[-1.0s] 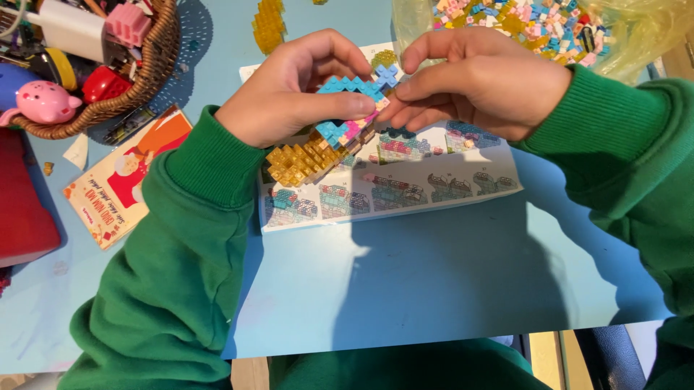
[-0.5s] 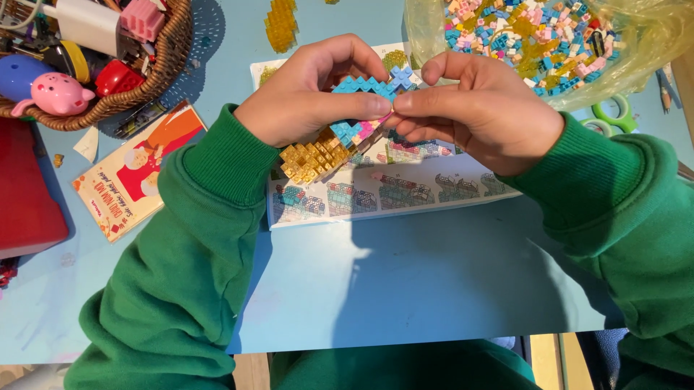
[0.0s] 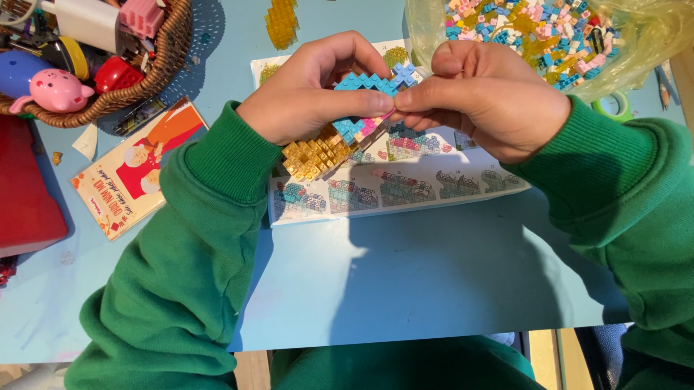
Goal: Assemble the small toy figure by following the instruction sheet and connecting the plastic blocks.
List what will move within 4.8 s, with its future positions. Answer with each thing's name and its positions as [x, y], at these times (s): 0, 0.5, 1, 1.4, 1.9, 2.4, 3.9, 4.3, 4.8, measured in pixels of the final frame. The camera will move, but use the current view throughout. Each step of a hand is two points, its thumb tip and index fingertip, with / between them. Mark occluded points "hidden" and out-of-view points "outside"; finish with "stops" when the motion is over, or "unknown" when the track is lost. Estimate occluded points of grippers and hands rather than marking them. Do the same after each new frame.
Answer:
blue, pink and gold block figure: [351, 122] [348, 123] [344, 120] [341, 123] [341, 123] [335, 123] stops
left hand: [385, 105]/[385, 78] [383, 105]/[382, 78] [376, 103]/[378, 75] [373, 105]/[376, 77] [369, 95]/[356, 69] [358, 93]/[347, 64] [355, 99]/[349, 65] stops
right hand: [403, 101]/[463, 86] [429, 80]/[442, 90] [481, 150]/[481, 137] [509, 148]/[514, 129] [485, 159]/[485, 134] [507, 135]/[510, 122] [513, 143]/[513, 134] stops

